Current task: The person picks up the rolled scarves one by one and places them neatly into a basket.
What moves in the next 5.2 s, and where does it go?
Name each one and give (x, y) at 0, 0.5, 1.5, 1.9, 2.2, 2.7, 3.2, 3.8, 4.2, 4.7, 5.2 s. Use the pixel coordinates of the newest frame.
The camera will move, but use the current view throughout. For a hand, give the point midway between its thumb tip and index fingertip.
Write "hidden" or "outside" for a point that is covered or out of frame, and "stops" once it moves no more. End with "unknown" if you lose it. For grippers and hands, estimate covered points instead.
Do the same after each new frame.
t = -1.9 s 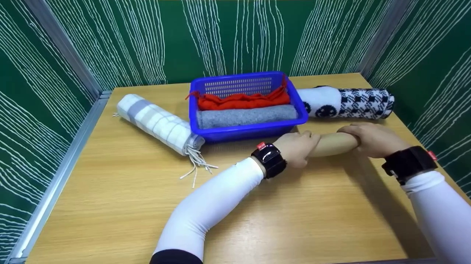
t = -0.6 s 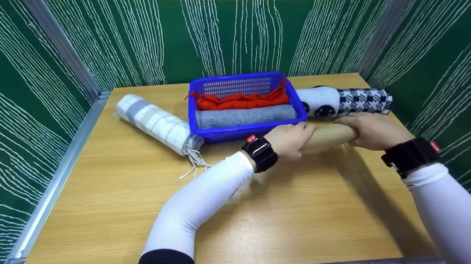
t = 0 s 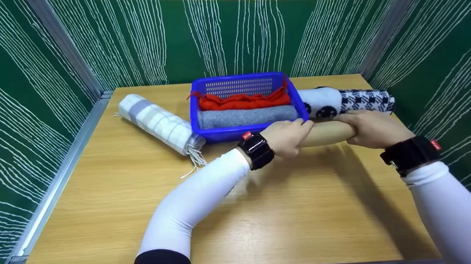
tan rolled scarf: (322, 133) (315, 131) (306, 126) (302, 123) (300, 121) (294, 120) (287, 116) (277, 113) (271, 111) (265, 108) (260, 104)
left hand: (313, 136) (306, 134) (298, 128) (294, 125) (297, 122) (287, 121) (279, 118) (270, 115) (265, 112) (258, 110) (252, 106)
right hand: (348, 130) (343, 128) (336, 124) (333, 122) (331, 120) (327, 119) (320, 115) (308, 112) (303, 109) (296, 106) (290, 104)

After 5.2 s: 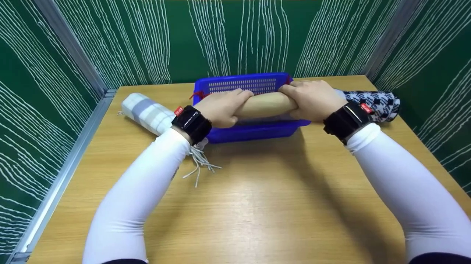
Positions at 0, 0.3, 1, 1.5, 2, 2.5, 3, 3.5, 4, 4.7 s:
tan rolled scarf: (263, 105) (261, 102) (258, 93) (256, 87) (253, 81) (252, 79) (252, 79) (250, 80) (248, 84) (246, 90)
left hand: (255, 106) (252, 103) (248, 95) (245, 89) (242, 84) (242, 82) (242, 82) (240, 83) (237, 86) (237, 92)
right hand: (294, 105) (292, 101) (291, 91) (286, 85) (283, 79) (281, 76) (280, 76) (278, 77) (277, 81) (274, 87)

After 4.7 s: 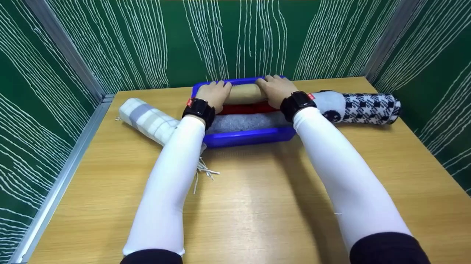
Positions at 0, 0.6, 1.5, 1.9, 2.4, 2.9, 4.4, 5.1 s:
left hand: (235, 96) (232, 100) (230, 96) (231, 97) (231, 101) (229, 101) (219, 106) (216, 113)
right hand: (273, 90) (272, 95) (273, 94) (271, 91) (273, 98) (273, 91) (261, 99) (251, 110)

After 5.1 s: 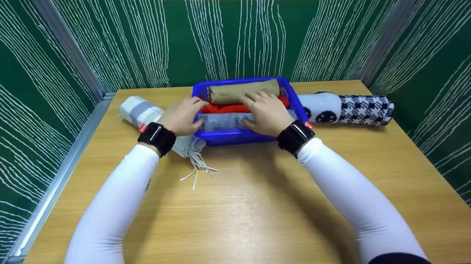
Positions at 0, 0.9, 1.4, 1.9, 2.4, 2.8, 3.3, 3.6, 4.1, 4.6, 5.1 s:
white plaid rolled scarf with fringe: (154, 119) (154, 119) (154, 119) (154, 119) (154, 119) (154, 119) (154, 119) (154, 119) (164, 125) (163, 127) (161, 134)
left hand: (216, 111) (212, 119) (205, 119) (189, 118) (176, 116) (168, 114) (162, 116) (161, 118) (172, 122) (172, 125) (171, 131)
right hand: (250, 108) (239, 121) (232, 129) (226, 135) (219, 139) (215, 143) (212, 147) (209, 149) (206, 152) (202, 154) (196, 155)

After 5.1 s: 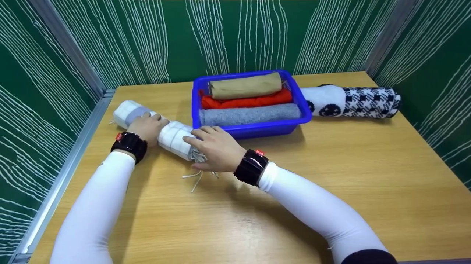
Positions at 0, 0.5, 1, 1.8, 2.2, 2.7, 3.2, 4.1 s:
white plaid rolled scarf with fringe: (158, 132) (155, 138) (154, 144) (155, 145) (156, 146) (156, 150) (158, 151) (161, 146)
left hand: (172, 128) (171, 136) (173, 143) (172, 145) (158, 142) (147, 143) (146, 146) (147, 138)
right hand: (198, 152) (189, 158) (188, 156) (187, 155) (189, 156) (196, 159) (199, 159) (202, 155)

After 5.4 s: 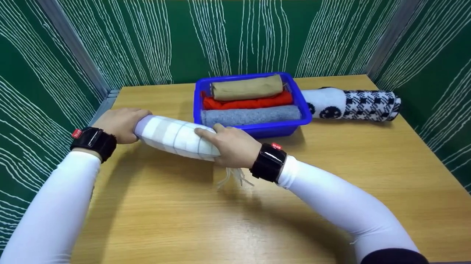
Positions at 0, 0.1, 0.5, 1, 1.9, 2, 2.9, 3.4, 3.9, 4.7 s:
white plaid rolled scarf with fringe: (171, 136) (172, 135) (178, 130) (185, 126) (203, 118) (204, 117) (219, 112) (226, 109) (232, 106) (241, 102)
left hand: (155, 127) (156, 126) (159, 123) (162, 122) (176, 116) (178, 115) (188, 113) (196, 110) (202, 106) (209, 103)
right hand: (214, 145) (214, 144) (218, 137) (228, 132) (247, 121) (250, 119) (263, 113) (273, 107) (281, 103) (290, 97)

